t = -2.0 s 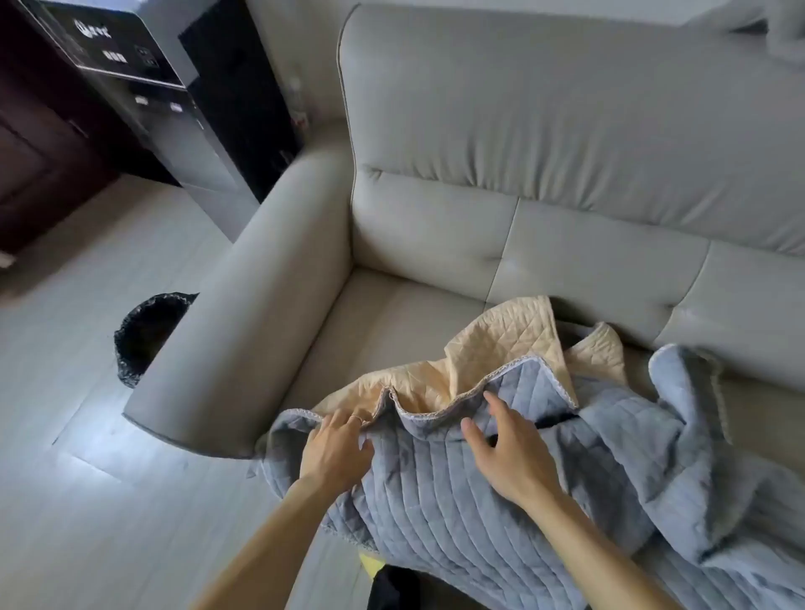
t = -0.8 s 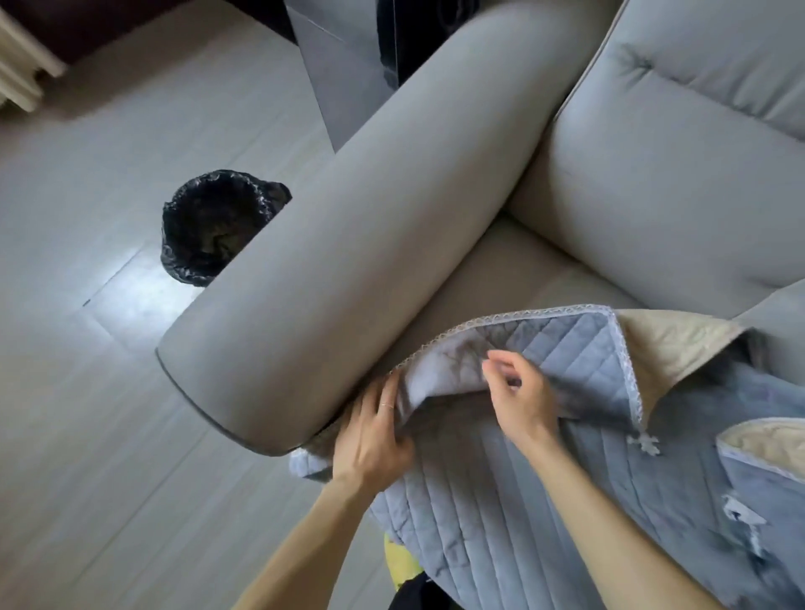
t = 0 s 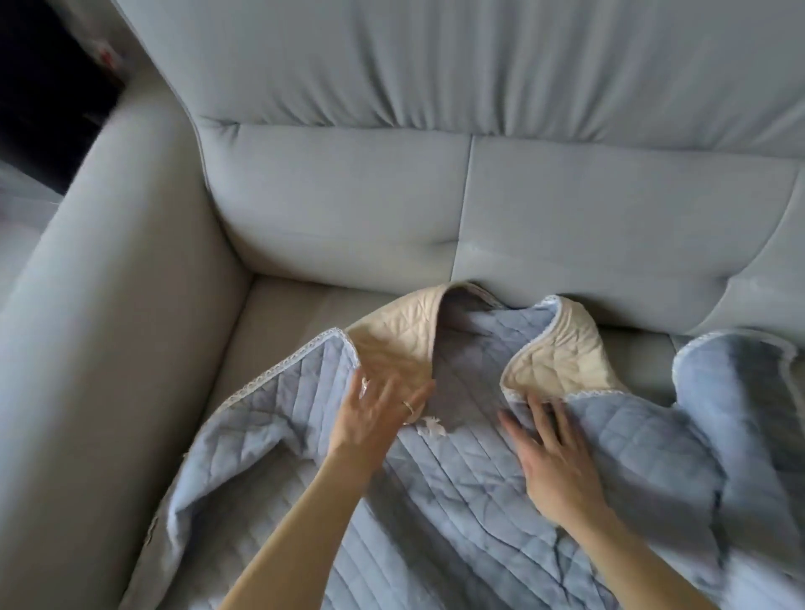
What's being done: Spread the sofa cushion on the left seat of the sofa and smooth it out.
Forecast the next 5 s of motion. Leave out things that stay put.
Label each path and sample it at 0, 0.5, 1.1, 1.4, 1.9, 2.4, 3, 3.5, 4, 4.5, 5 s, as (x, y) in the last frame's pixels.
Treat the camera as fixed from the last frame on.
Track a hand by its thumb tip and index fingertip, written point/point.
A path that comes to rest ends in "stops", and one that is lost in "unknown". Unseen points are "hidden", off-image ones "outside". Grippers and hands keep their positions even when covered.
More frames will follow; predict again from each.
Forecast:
grey quilted sofa cover with lace trim: (484, 472) (537, 516) (415, 407) (387, 400) (387, 441) (392, 439) (355, 401) (355, 389) (384, 390) (468, 440) (492, 460)
left hand: (379, 423)/(428, 376) (377, 442)/(369, 440) (269, 287)/(254, 259) (262, 373)/(244, 326) (296, 415)/(276, 386) (290, 413)/(275, 377) (260, 392)/(251, 353) (284, 333)/(269, 303) (285, 327)/(270, 300) (405, 361)/(389, 326) (447, 358)/(423, 329)
right hand: (530, 462)/(508, 419) (609, 512)/(595, 462) (348, 389)/(367, 359) (329, 403)/(348, 360) (360, 443)/(383, 390) (344, 410)/(359, 399) (284, 359)/(291, 319) (307, 367)/(319, 328) (304, 355)/(313, 315) (468, 399)/(475, 381) (554, 394)/(577, 368)

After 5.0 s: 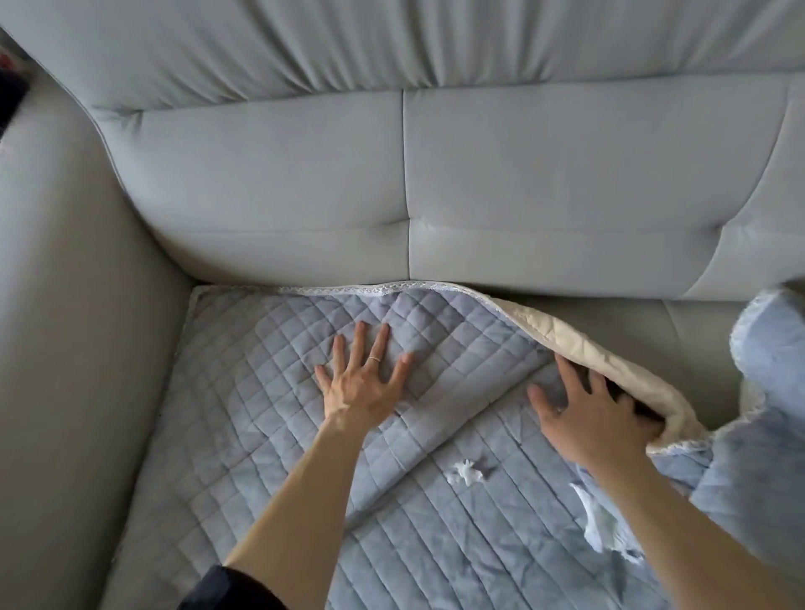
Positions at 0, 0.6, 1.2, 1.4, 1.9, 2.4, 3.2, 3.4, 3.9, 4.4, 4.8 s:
grey quilted sofa cover with lace trim: (472, 465) (475, 446) (431, 436) (406, 424) (370, 404) (396, 412) (538, 423) (546, 407) (549, 395) (605, 434) (626, 453)
left hand: (411, 354)/(385, 324) (428, 336)/(422, 298) (408, 328)/(403, 297) (314, 333)/(303, 300) (296, 330)/(288, 299) (317, 316)/(317, 287) (534, 360)/(516, 327) (552, 351)/(560, 318) (574, 337)/(557, 299) (573, 332)/(565, 303) (668, 359)/(660, 330)
right hand: (535, 383)/(561, 350) (468, 342)/(479, 307) (467, 335)/(488, 304) (353, 339)/(368, 312) (312, 337)/(316, 302) (350, 323)/(347, 306) (632, 357)/(617, 324) (627, 339)/(603, 317) (601, 329)/(589, 306) (695, 458)/(699, 379) outside

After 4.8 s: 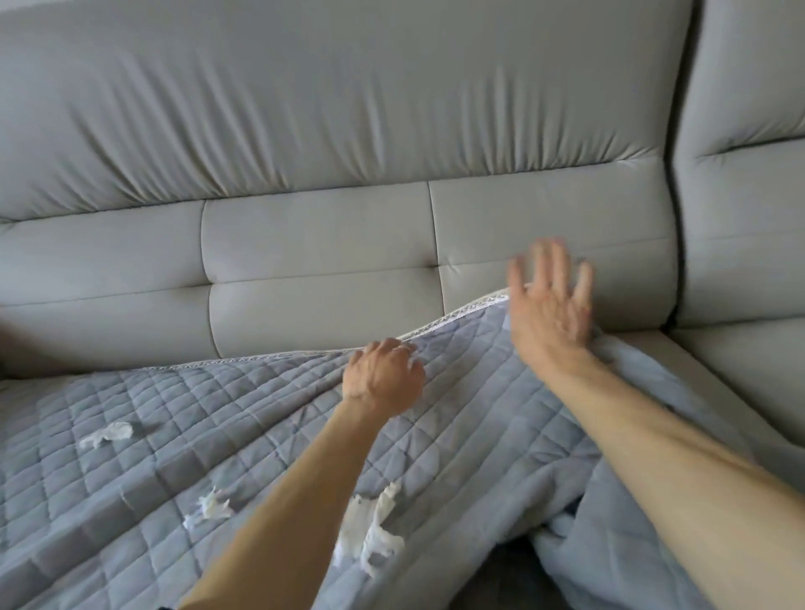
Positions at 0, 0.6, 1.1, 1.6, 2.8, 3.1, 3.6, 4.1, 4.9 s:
grey quilted sofa cover with lace trim: (409, 478) (421, 462) (478, 497) (510, 518) (635, 480) (572, 484) (561, 460) (563, 448) (568, 436)
left hand: (413, 357)/(415, 343) (421, 360)/(412, 342) (577, 355)/(530, 334) (505, 401)/(486, 419) (726, 450)/(676, 390) (656, 436)/(615, 389) (593, 398)/(564, 367) (563, 369)/(551, 336) (560, 348)/(521, 323)
right hand: (522, 299)/(521, 276) (459, 353)/(456, 343) (661, 390)/(646, 388) (633, 433)/(625, 430) (760, 451)/(751, 417) (714, 433)/(716, 410) (663, 349)/(656, 340) (628, 338)/(627, 335) (613, 332)/(600, 338)

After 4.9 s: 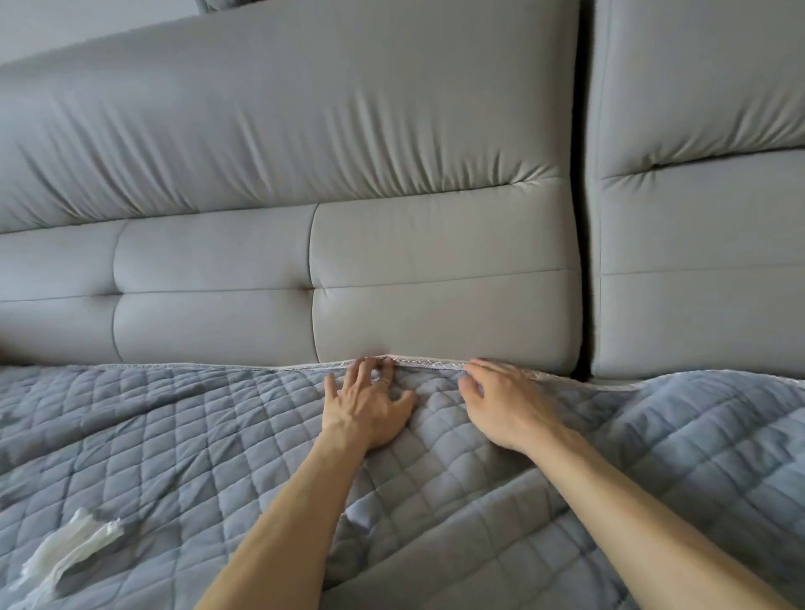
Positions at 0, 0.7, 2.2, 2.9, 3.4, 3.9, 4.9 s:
grey quilted sofa cover with lace trim: (396, 491) (330, 474) (519, 491) (555, 495) (556, 505) (591, 480) (577, 504)
left hand: (409, 387)/(389, 355) (338, 385)/(333, 361) (622, 436)/(599, 395) (639, 405)/(623, 377) (647, 408)/(618, 391) (735, 414)/(709, 379) (712, 410)/(649, 373)
right hand: (469, 375)/(467, 380) (391, 381)/(400, 388) outside outside (723, 399)/(701, 387) outside (791, 396)/(767, 388)

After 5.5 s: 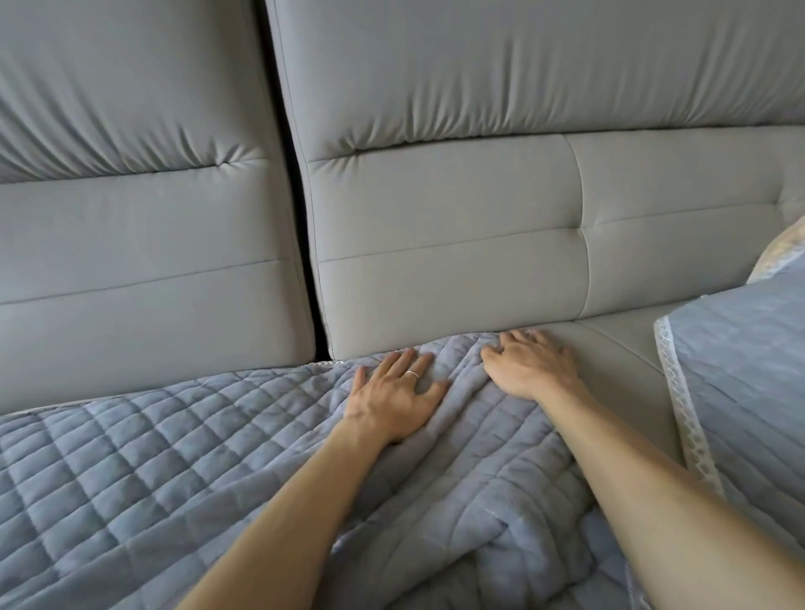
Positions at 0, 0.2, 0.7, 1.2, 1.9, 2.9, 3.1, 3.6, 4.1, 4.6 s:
grey quilted sofa cover with lace trim: (314, 484) (308, 479) outside outside outside outside hidden hidden hidden outside
second grey quilted sofa cover: (746, 390) (746, 390) (746, 390) (746, 390) (746, 390) (746, 390) (746, 390) outside outside outside
left hand: (443, 380)/(428, 351) (443, 375)/(429, 350) (350, 593)/(358, 508) outside/(344, 553) outside outside unknown
right hand: (490, 343)/(502, 341) (488, 339)/(503, 336) (458, 478)/(471, 457) outside/(525, 587) outside outside outside outside outside outside/(782, 526)

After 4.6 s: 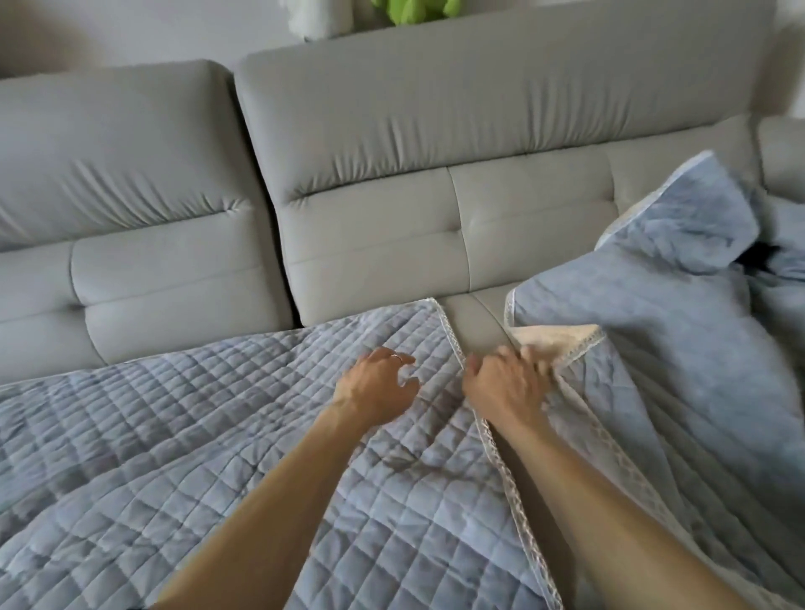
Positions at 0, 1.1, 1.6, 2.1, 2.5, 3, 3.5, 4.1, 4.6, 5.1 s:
grey quilted sofa cover with lace trim: (258, 472) (316, 386) (315, 385) (301, 383) (283, 408) (237, 495) (185, 544) (123, 551) (85, 547) outside
second grey quilted sofa cover: (686, 371) (611, 344) (611, 344) (611, 344) (611, 344) (611, 344) (611, 344) (611, 344) hidden hidden
left hand: (416, 374)/(414, 356) (390, 315)/(387, 302) (393, 314)/(389, 301) (333, 325)/(327, 313) (327, 331)/(316, 321) (311, 440)/(295, 403) (262, 525)/(234, 478) (244, 581)/(232, 520) (115, 559)/(104, 513) outside
right hand: (472, 356)/(490, 375) (418, 298)/(421, 297) (431, 293)/(444, 295) (381, 308)/(396, 303) (379, 316)/(399, 303) (404, 391)/(420, 362) (343, 457)/(364, 407) (273, 472)/(309, 423) (175, 517)/(207, 460) outside/(39, 512)

